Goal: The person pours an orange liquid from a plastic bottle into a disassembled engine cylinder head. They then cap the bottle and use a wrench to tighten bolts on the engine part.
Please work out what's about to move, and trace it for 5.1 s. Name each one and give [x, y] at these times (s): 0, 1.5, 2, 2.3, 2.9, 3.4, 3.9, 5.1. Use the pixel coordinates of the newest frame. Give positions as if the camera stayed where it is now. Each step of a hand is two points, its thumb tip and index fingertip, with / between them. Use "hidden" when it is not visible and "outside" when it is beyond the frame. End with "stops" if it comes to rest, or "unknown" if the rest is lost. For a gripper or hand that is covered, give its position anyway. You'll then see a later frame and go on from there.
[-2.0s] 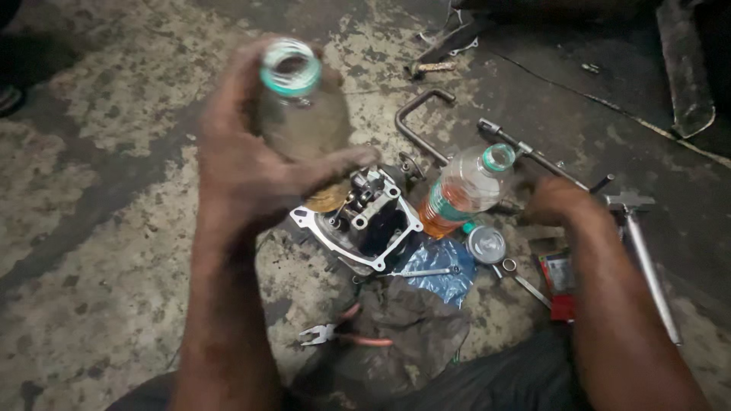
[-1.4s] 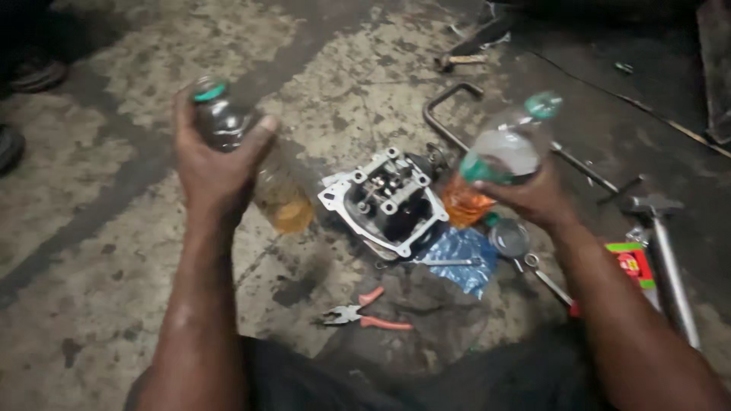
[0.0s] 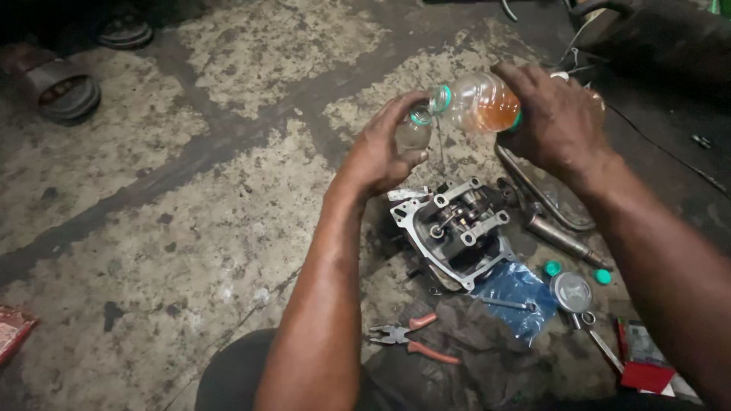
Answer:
plastic bottle with green label: [520, 106] [510, 95] [511, 96] [514, 94] [514, 91] stops
right hand: [504, 143]/[496, 68] [507, 136]/[492, 58] [509, 131]/[493, 54] [509, 130]/[494, 55] [511, 130]/[494, 51] [512, 125]/[493, 53] stops

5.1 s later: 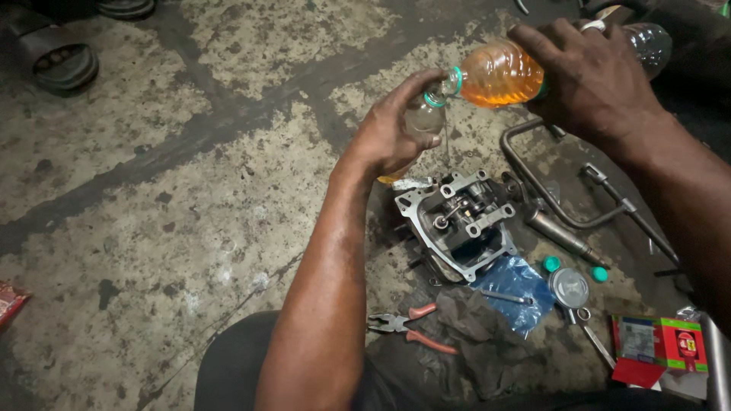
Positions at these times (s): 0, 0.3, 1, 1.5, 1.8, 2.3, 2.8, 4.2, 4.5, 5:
plastic bottle with green label: [553, 66] [553, 68] [555, 64] [555, 60] [554, 60] [555, 57] [555, 56] [555, 54] [555, 55] [558, 46]
left hand: [443, 149]/[443, 76] [444, 148]/[442, 74] [442, 145]/[446, 70] [442, 145]/[443, 69] [444, 145]/[445, 68] [442, 142]/[444, 66] [442, 142]/[443, 66] [440, 145]/[445, 64] [442, 142]/[446, 62] [440, 140]/[440, 56]
right hand: [528, 112]/[517, 33] [528, 113]/[518, 35] [522, 112]/[517, 33] [521, 113]/[515, 29] [520, 115]/[515, 29] [525, 107]/[517, 25] [527, 109]/[519, 27] [530, 100]/[517, 21] [530, 98]/[517, 21] [536, 99]/[519, 15]

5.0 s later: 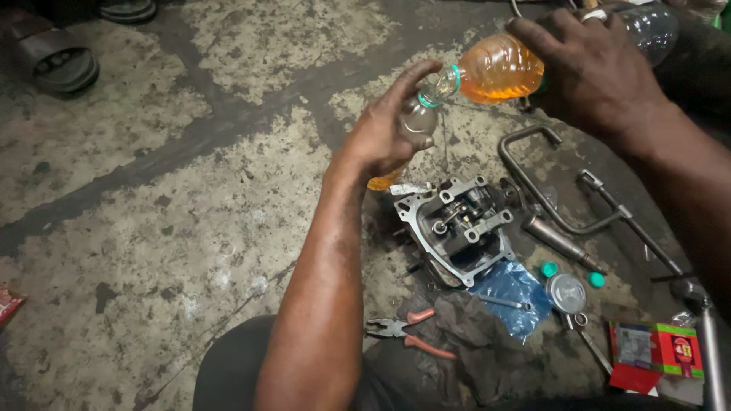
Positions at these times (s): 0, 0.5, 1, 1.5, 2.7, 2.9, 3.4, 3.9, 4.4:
plastic bottle with green label: [554, 56] [556, 53] [557, 50] [560, 46] [574, 38] [576, 39] [577, 37] [576, 35] [581, 31]
right hand: [532, 107]/[516, 25] [530, 99]/[516, 23] [529, 97]/[518, 21] [530, 88]/[520, 18] [538, 73]/[526, 8] [538, 59]/[523, 4] [543, 59]/outside [547, 56]/[529, 1] [544, 62]/outside

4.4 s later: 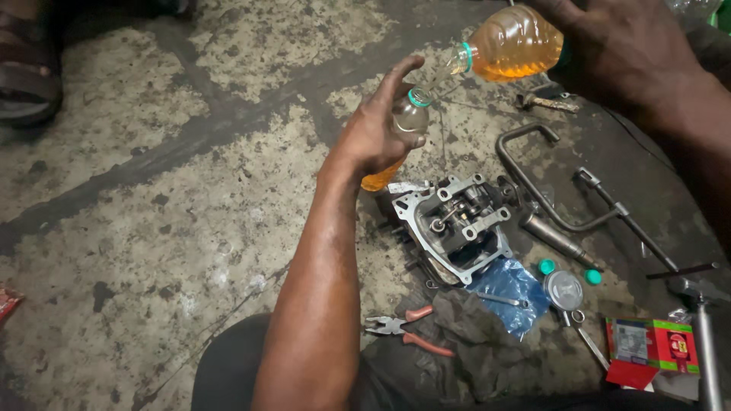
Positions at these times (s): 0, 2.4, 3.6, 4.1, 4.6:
plastic bottle with green label: [576, 30] [571, 24] hidden hidden [558, 19]
right hand: [540, 60]/outside [560, 57]/outside unknown

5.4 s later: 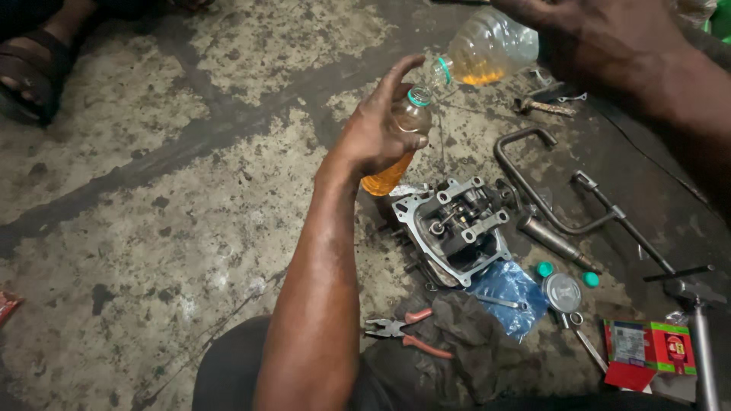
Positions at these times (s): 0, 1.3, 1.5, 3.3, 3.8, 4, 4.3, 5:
plastic bottle with green label: [541, 23] [523, 16] [522, 16] hidden hidden hidden [516, 48] [500, 90]
left hand: [433, 144]/[425, 53] [433, 142]/[424, 55] [432, 146]/[425, 55] [433, 147]/[422, 57] [431, 147]/[422, 58] [433, 144]/[422, 54] [440, 126]/[419, 37] [432, 138]/[425, 56]
right hand: [557, 26]/outside [539, 20]/[492, 4] [554, 14]/outside unknown

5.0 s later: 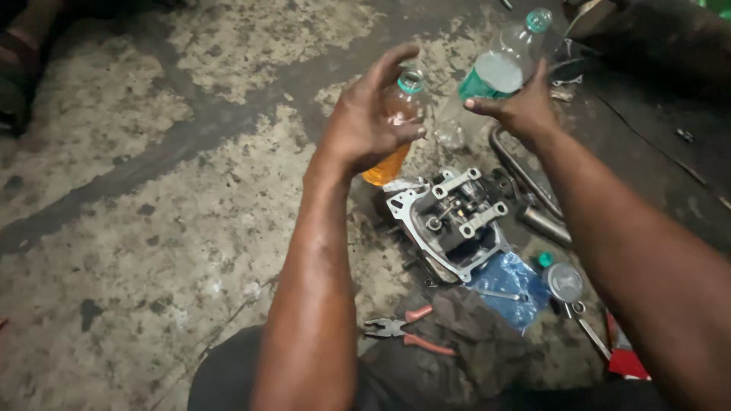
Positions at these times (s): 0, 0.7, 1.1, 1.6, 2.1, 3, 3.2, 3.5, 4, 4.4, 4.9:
clear unlabelled plastic bottle: [394, 127] [388, 156] [391, 154] [445, 133] [468, 165] [554, 234] [548, 235] [549, 233] [587, 231] [593, 255] [581, 220]
plastic bottle with green label: [491, 80] [506, 131] stops
green bottle cap: [594, 267] [594, 267] [596, 233] [598, 184] [607, 184] [625, 206] [622, 207] [627, 205] [663, 200] [675, 226] [666, 192]
left hand: [423, 132]/[412, 46] [405, 165]/[406, 110] [411, 172]/[396, 104] [471, 162]/[474, 71] [487, 201]/[514, 116] [562, 279]/[603, 187] [563, 275]/[597, 188] [559, 281]/[594, 192] [593, 280]/[620, 180] [597, 306]/[617, 221] [599, 259]/[626, 157]
right hand: [470, 105]/[535, 48] [605, 262]/[617, 265] [587, 272]/[603, 283] [588, 203]/[605, 172] [595, 207]/[624, 166] [628, 236]/[639, 192] [633, 240]/[663, 177] [633, 223]/[658, 170] [667, 219]/[644, 187] [718, 241]/[656, 201] [677, 216]/[666, 156]

